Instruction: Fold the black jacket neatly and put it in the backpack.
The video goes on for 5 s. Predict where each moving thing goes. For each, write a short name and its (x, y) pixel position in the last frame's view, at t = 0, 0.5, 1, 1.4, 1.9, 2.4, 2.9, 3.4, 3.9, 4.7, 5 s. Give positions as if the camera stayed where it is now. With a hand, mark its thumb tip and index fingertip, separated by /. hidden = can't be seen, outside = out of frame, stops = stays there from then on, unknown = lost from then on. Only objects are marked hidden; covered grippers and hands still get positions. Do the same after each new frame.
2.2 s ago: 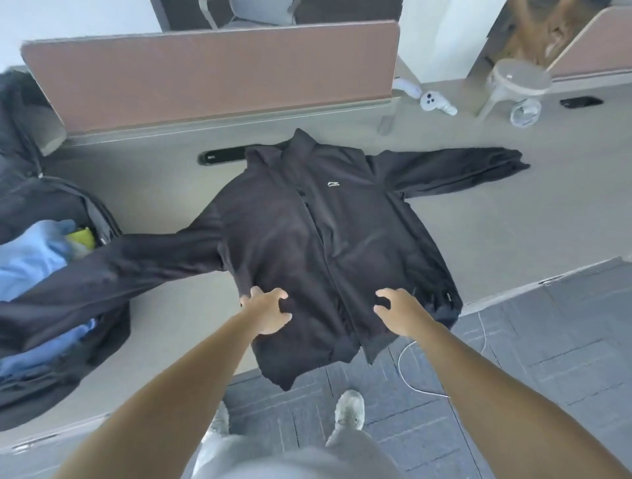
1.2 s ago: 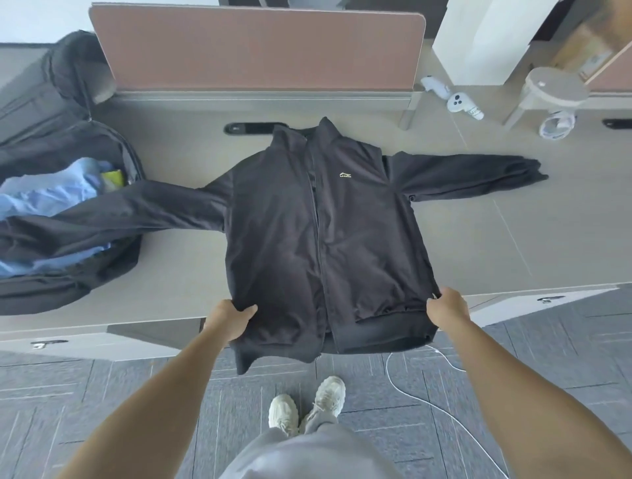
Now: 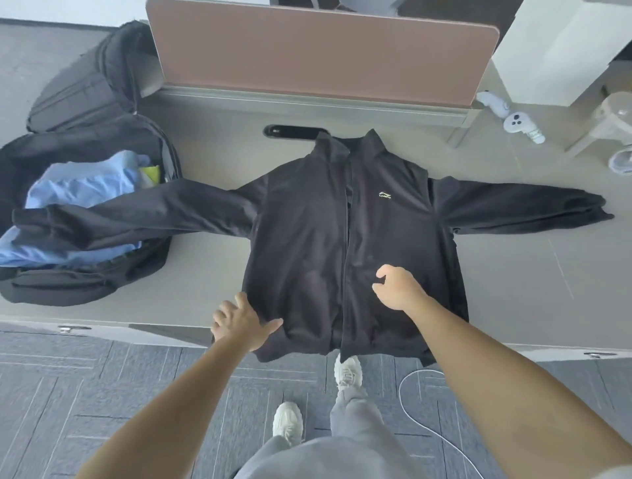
black zip-up jacket: (346, 252) (352, 239) (356, 238) (355, 240) (361, 249) (357, 243) (354, 242) (317, 227) (290, 223) (265, 229) (211, 196)
left hand: (281, 317)/(241, 303) (352, 255)/(330, 232) (355, 272)/(328, 255) (344, 298)/(330, 293) (353, 300)/(350, 307) (340, 298)/(331, 259) (328, 273)/(302, 242) (127, 214)/(110, 226) (47, 212)/(34, 237) outside outside
right hand: (377, 283)/(378, 275) (385, 256)/(383, 234) (381, 269)/(383, 253) (362, 348)/(378, 326) (387, 376)/(396, 361) (366, 281)/(365, 255) (342, 247)/(345, 235) (172, 219)/(168, 203) (171, 219)/(174, 213) (126, 152)/(136, 151) (24, 64)/(33, 57)

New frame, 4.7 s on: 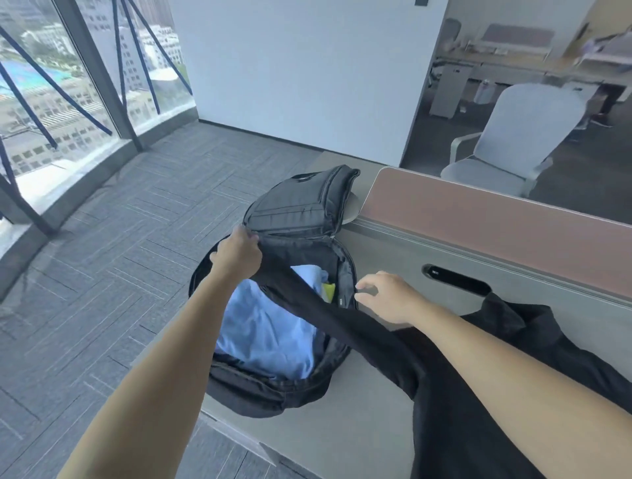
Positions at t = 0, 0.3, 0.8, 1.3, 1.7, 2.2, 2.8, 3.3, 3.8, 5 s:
black zip-up jacket: (499, 435) (508, 418) (558, 441) (594, 462) (580, 473) (582, 467) (570, 454) (569, 446) (565, 438) (582, 428)
left hand: (252, 238)/(250, 240) (305, 183)/(313, 179) (412, 175)/(412, 173) (403, 231)/(408, 218) (372, 257)/(366, 235) (372, 233)/(362, 254) (336, 255)/(333, 253) (358, 220)/(370, 233) (388, 247)/(394, 231) (418, 231)/(428, 227)
right hand: (356, 293)/(356, 288) (351, 236)/(350, 226) (403, 209)/(423, 221) (431, 187)/(427, 195) (383, 229)/(383, 236) (388, 205)/(396, 218) (412, 265)/(415, 278) (392, 303)/(402, 302) (416, 225)/(406, 222) (420, 234)/(433, 214)

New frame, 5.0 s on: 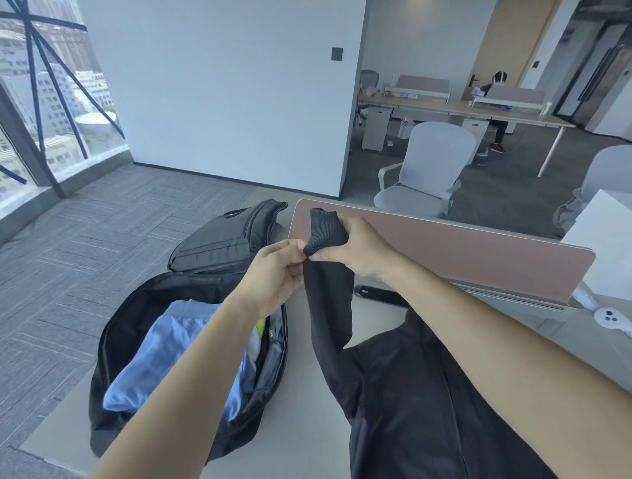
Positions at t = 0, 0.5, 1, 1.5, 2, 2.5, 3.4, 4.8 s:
black zip-up jacket: (449, 415) (448, 408) (442, 395) (433, 384) (430, 390) (463, 417) (474, 453) (447, 411)
left hand: (308, 257)/(317, 252) (303, 246)/(315, 254) (285, 238)/(293, 243) (316, 237)/(310, 238) (285, 233)/(256, 264) (441, 307)/(469, 279) (413, 422)/(391, 361) (414, 375)/(407, 351)
right hand: (311, 258)/(317, 239) (317, 260)/(312, 244) (332, 248)/(329, 240) (306, 205)/(318, 222) (300, 222)/(312, 239) (465, 262)/(465, 258) (564, 416)/(558, 398) (486, 392)/(484, 371)

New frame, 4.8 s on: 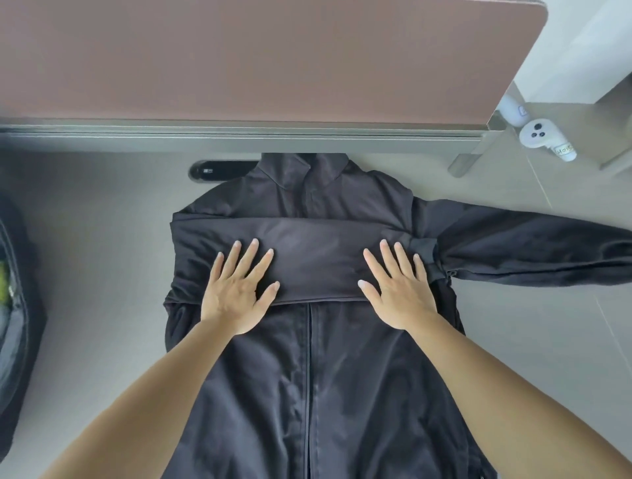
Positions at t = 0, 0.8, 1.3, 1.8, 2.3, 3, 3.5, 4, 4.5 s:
black zip-up jacket: (311, 321) (311, 321) (354, 313) (453, 327) (474, 444) (321, 350) (301, 324) (311, 315) (309, 316)
left hand: (273, 282)/(267, 249) (459, 315)/(445, 282) (533, 308)/(519, 279) (613, 243)/(601, 220) outside (276, 212)/(278, 178) (162, 272)/(217, 262) (176, 257)/(187, 226) (262, 264)/(272, 234)
right hand: (366, 279)/(371, 248) (560, 272)/(548, 272) outside outside unknown

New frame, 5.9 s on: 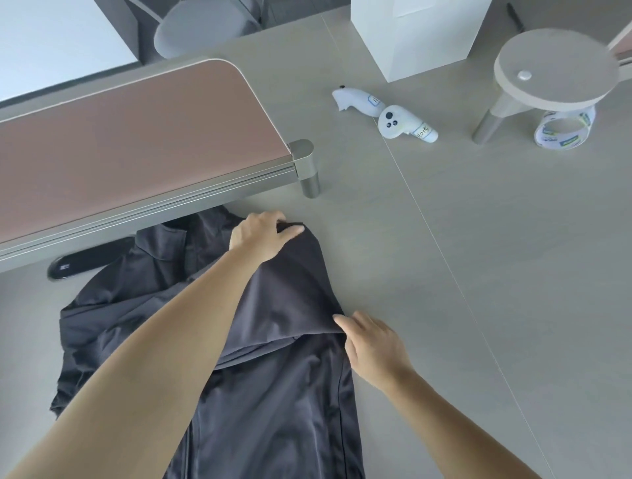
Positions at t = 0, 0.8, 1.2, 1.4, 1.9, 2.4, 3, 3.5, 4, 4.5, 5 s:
black zip-up jacket: (222, 385) (199, 387) (189, 388) (188, 385) (181, 393) (188, 402) (201, 430) (196, 414) (193, 406) (194, 385) (198, 403)
left hand: (303, 226)/(284, 225) (152, 315)/(137, 283) (99, 320)/(109, 310) (86, 317)/(78, 299) (40, 348)/(35, 331) (129, 380)/(118, 346) (141, 325)/(140, 302) (171, 283)/(159, 292) (164, 259)/(167, 278) (154, 241)/(164, 253) (171, 291)/(165, 307)
right hand: (358, 342)/(341, 321) (230, 313)/(231, 280) (197, 320)/(201, 285) (179, 325)/(178, 291) (153, 346)/(147, 320) (198, 346)/(218, 303) (238, 314)/(254, 278) (182, 288)/(201, 284) (197, 281)/(210, 277) (187, 246)/(198, 247) (188, 301)/(205, 298)

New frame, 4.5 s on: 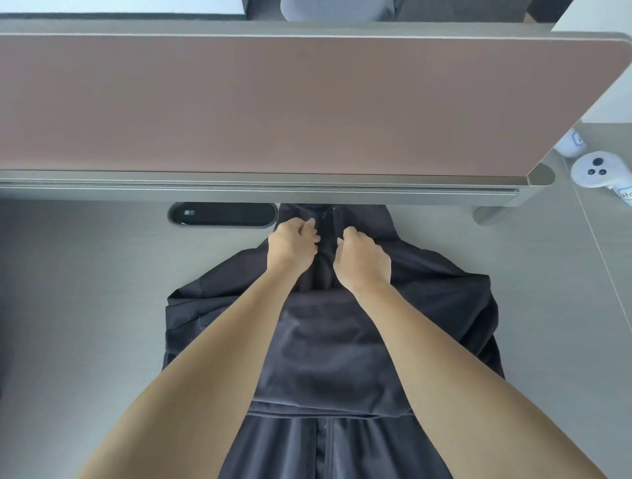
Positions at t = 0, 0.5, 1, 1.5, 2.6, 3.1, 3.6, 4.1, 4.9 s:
black zip-up jacket: (324, 400) (326, 424) outside (325, 474) (323, 467) (324, 456) (324, 457) (322, 462) (321, 461)
left hand: (308, 219)/(316, 236) (313, 282)/(301, 297) (315, 292)/(299, 322) (302, 310)/(291, 301) (310, 320)/(289, 281) (310, 321)/(291, 281) (316, 255)/(304, 261) (266, 279)/(252, 249) (271, 274)/(262, 275)
right hand: (342, 237)/(348, 240) (327, 299)/(346, 300) (333, 335)/(341, 341) (327, 299)/(340, 297) (334, 267)/(336, 265) (329, 238)/(334, 236) (329, 285)/(343, 286) (384, 272)/(393, 262) (380, 271)/(394, 275)

